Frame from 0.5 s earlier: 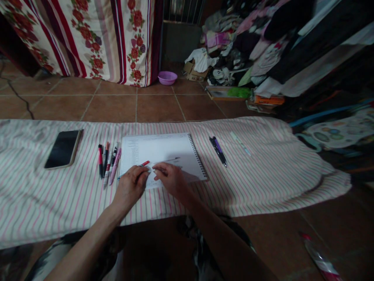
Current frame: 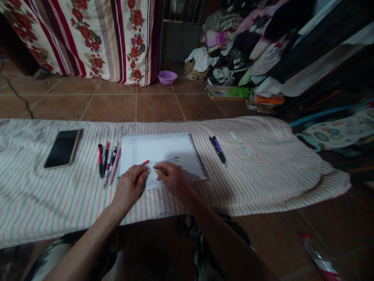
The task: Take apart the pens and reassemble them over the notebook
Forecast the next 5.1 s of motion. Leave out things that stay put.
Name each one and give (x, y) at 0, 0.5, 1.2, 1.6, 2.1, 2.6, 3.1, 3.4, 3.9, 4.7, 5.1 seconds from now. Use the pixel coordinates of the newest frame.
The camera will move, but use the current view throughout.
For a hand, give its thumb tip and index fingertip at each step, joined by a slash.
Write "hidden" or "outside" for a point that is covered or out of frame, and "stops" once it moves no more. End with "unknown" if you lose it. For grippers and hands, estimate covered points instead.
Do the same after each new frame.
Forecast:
left hand: (147, 172)/(149, 171) (146, 173)/(149, 171) (145, 175)/(148, 171) (145, 175)/(147, 170) (141, 181)/(143, 178) (159, 198)/(152, 203) (142, 185)/(145, 181) (142, 175)/(144, 172) (146, 174)/(147, 171) stops
right hand: (158, 171)/(153, 169) (160, 170)/(155, 169) (161, 171)/(157, 169) (159, 172)/(156, 168) (162, 170)/(161, 172) (167, 171)/(173, 180) (160, 172)/(158, 170) (160, 170)/(157, 167) (158, 172)/(155, 169) (157, 172)/(156, 172) (156, 172)/(154, 173)

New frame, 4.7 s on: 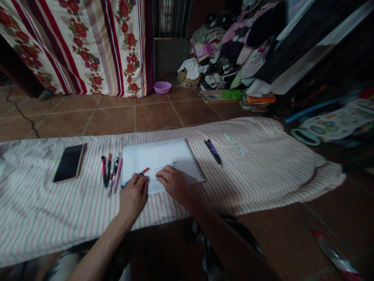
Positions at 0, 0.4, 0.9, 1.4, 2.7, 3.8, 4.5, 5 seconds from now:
right hand: (158, 178)/(156, 178) (156, 178)/(155, 179) (156, 179)/(155, 179) (156, 178)/(155, 179) (155, 179)/(154, 180) (156, 179)/(152, 176) (161, 171)/(157, 170) (177, 159)/(173, 157)

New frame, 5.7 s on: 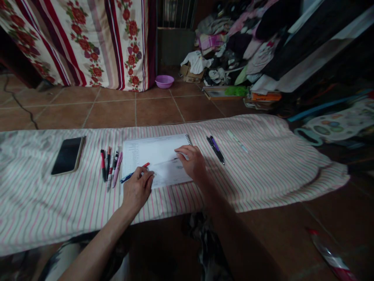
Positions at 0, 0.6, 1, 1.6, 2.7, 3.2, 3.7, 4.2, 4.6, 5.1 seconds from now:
white pen refill with dark tip: (165, 162) (164, 162) (162, 160) (162, 167) stops
right hand: (178, 154)/(174, 152) (164, 162)/(162, 162) (163, 158)/(162, 160) (166, 166)/(161, 166) (164, 167)/(159, 167) stops

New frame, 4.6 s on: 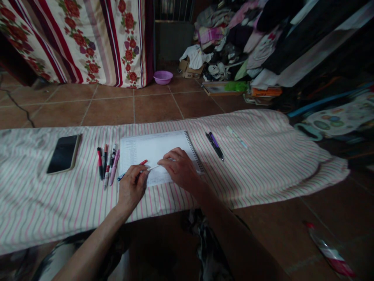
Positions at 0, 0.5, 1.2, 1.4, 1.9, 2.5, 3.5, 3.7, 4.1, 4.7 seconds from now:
white pen refill with dark tip: (160, 165) (159, 166) (160, 167) (160, 167) (160, 167) (160, 168) (151, 153) (154, 155) (162, 157) (163, 157)
left hand: (146, 172)/(148, 170) (147, 173)/(149, 170) (147, 174)/(150, 172) (147, 174)/(149, 173) (147, 173)/(150, 169) (150, 175)/(152, 173) (143, 166)/(142, 165) (146, 168)/(145, 166) (150, 171)/(148, 166) (151, 171)/(149, 165)
right hand: (162, 164)/(158, 165) (162, 165)/(159, 166) (160, 167)/(160, 168) (160, 167)/(159, 169) (158, 166)/(158, 168) (159, 168)/(157, 170) (150, 174)/(150, 176) (149, 169)/(146, 168) (154, 161)/(152, 168) (154, 163)/(152, 168)

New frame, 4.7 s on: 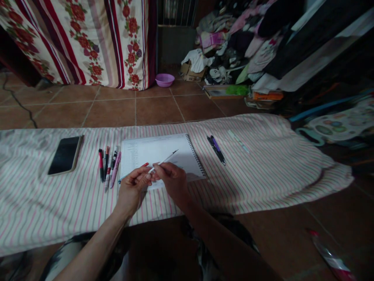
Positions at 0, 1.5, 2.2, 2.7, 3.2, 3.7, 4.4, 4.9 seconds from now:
white pen refill with dark tip: (164, 161) (165, 161) (164, 162) (164, 160) (164, 160) (165, 158) (163, 149) (162, 149)
left hand: (152, 174)/(151, 169) (151, 173)/(147, 172) (152, 173)/(150, 168) (151, 172)/(148, 164) (151, 171)/(147, 163) (149, 170)/(148, 164) (149, 161)/(148, 152) (152, 161)/(151, 153)
right hand: (156, 166)/(154, 171) (155, 169)/(152, 173) (155, 169)/(151, 168) (155, 167)/(151, 167) (153, 166)/(152, 168) (155, 165)/(153, 166) (154, 155)/(152, 156) (154, 154)/(152, 157)

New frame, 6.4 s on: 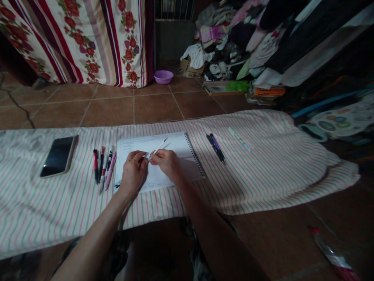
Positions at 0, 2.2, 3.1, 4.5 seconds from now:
white pen refill with dark tip: (158, 148) (157, 148) (158, 149) (153, 142)
blue pen barrel with red grip: (129, 176) (131, 165) (135, 164) (133, 160)
left hand: (145, 159)/(147, 154) (136, 164)/(137, 162) (139, 163)/(142, 160) (143, 161)/(144, 158)
right hand: (150, 155)/(148, 157) (150, 156)/(148, 159) (149, 155)/(149, 159) (145, 153)/(139, 152)

